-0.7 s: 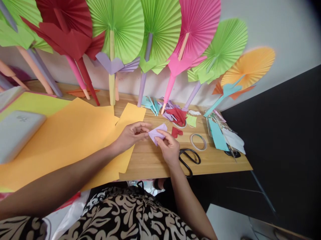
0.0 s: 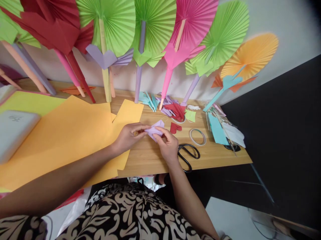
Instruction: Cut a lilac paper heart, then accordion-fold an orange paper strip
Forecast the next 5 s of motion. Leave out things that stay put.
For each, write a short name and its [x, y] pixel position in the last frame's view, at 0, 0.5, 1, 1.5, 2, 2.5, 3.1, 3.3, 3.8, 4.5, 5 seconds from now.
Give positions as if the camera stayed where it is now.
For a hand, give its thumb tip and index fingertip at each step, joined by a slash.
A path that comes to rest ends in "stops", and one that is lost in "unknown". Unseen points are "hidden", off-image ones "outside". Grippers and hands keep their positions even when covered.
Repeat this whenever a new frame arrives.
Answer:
lilac paper heart: [155, 130] [155, 129] [152, 131] [151, 132] [152, 134] [152, 135] [150, 134] [148, 131] [145, 130] [148, 136] [150, 144]
black scissors: [186, 154] [186, 154] [186, 154] [186, 154] [186, 154] [186, 154] [186, 154] [186, 154] [181, 151] [185, 168] [172, 154]
left hand: [148, 132]/[152, 129] [147, 131]/[151, 130] [148, 131]/[151, 129] [149, 132]/[151, 130] [148, 131]/[150, 132] [146, 129]/[144, 133] [151, 136]/[151, 135] [149, 132]/[145, 134] [146, 129]/[143, 132] [150, 135]/[147, 137] [153, 145]/[150, 145]
right hand: [154, 134]/[154, 128] [156, 133]/[154, 128] [156, 133]/[154, 130] [157, 133]/[154, 132] [156, 134]/[154, 133] [157, 134]/[155, 136] [158, 134]/[154, 137] [168, 135]/[163, 135] [181, 156]/[180, 148] [187, 168]/[178, 150] [159, 153]/[166, 139]

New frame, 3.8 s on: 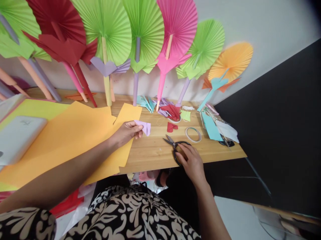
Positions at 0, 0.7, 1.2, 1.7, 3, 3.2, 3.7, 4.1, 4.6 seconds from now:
lilac paper heart: [144, 128] [147, 133] [149, 140] [153, 146] [151, 140] stops
black scissors: [178, 148] [181, 159] [169, 148] [164, 145] [169, 162] [165, 164] [161, 162] stops
left hand: [145, 127]/[142, 131] [148, 132]/[146, 135] [151, 140]/[149, 142] [149, 148]/[151, 152] [151, 142]/[148, 146] [152, 144]/[149, 147] [152, 144]/[148, 148] stops
right hand: [178, 153]/[177, 145] [182, 159]/[174, 146] [157, 148]/[163, 136] [156, 145]/[157, 134] [163, 158]/[161, 148] [158, 162]/[157, 153] [155, 157]/[153, 155] [155, 157]/[153, 158] [155, 158]/[154, 164]

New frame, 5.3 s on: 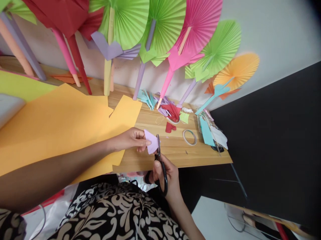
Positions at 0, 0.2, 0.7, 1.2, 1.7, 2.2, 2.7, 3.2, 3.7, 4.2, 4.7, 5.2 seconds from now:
lilac paper heart: [151, 142] [151, 140] [149, 133] [149, 133] [147, 130] [153, 129] [151, 128] [149, 123] [142, 111] [145, 114] stops
black scissors: [160, 164] [166, 161] [183, 151] [187, 152] [187, 152] [187, 152] [187, 152] [187, 152] [187, 152] [183, 148] [188, 150] [188, 150]
left hand: [153, 144]/[147, 148] [152, 143]/[146, 147] [152, 136]/[144, 139] [154, 137]/[145, 141] [151, 130]/[145, 138] [152, 136]/[146, 141] [150, 130]/[141, 133] [148, 126]/[142, 130] [142, 116]/[137, 121] [145, 119]/[139, 124] stops
right hand: [153, 160]/[148, 154] [162, 156]/[158, 148] [180, 147]/[180, 137] [148, 142]/[149, 127] [149, 130]/[146, 128] [154, 126]/[152, 128] [160, 123]/[158, 117] [155, 127]/[156, 115] [155, 163]/[147, 148] [176, 151]/[171, 147] [174, 142]/[170, 133] [155, 199]/[148, 190]

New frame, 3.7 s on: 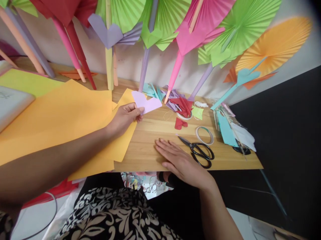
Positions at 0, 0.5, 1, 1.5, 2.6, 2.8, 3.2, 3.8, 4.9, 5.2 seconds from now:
lilac paper heart: [146, 104] [150, 107] [152, 109] [152, 109] [156, 116] stops
left hand: [146, 109]/[140, 115] [149, 113]/[143, 118] [150, 114]/[144, 119] [150, 114]/[144, 119] [156, 125]/[148, 126] [155, 124]/[147, 127] [156, 123]/[147, 127] [155, 127]/[150, 128] stops
right hand: [161, 163]/[153, 146] [187, 150]/[181, 145] [184, 140]/[179, 130] [161, 206]/[152, 195] [157, 119]/[164, 105] [170, 114]/[175, 103] [155, 123]/[156, 127] [165, 119]/[166, 124] [177, 113]/[173, 119] [159, 121]/[159, 127]

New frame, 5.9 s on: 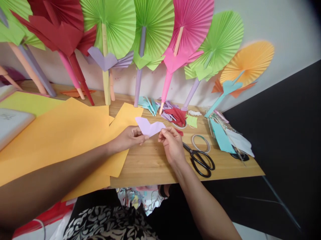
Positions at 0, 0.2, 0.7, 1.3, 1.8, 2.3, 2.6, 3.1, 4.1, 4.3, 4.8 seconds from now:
lilac paper heart: [149, 128] [150, 128] [154, 128] [152, 130] [152, 129] [151, 131] [151, 133] [153, 132] [158, 131] [156, 129] [157, 132]
left hand: [151, 138]/[142, 142] [152, 138]/[147, 141] [151, 135]/[144, 139] [144, 126]/[136, 131] [149, 133]/[145, 136] [148, 135]/[144, 138] [148, 138]/[143, 141] [149, 138]/[143, 145] [149, 138]/[143, 142] stops
right hand: [162, 129]/[164, 132] [159, 130]/[158, 133] [148, 136]/[152, 142] [147, 140]/[151, 145] [152, 134]/[155, 139] [157, 138]/[152, 127] [156, 139]/[150, 135] [151, 139]/[153, 140] [153, 135]/[156, 140] [150, 137]/[154, 140] [148, 140]/[151, 141]

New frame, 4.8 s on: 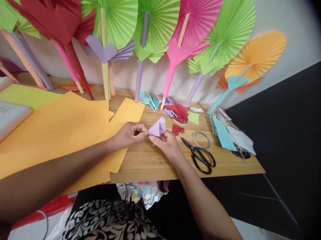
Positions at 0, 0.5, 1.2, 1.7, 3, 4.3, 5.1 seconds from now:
right hand: [149, 136]/[152, 137] [154, 133]/[157, 137] [169, 125]/[166, 120] [158, 135]/[158, 133] [156, 132]/[162, 137] [156, 131]/[163, 136] [156, 131]/[162, 134]

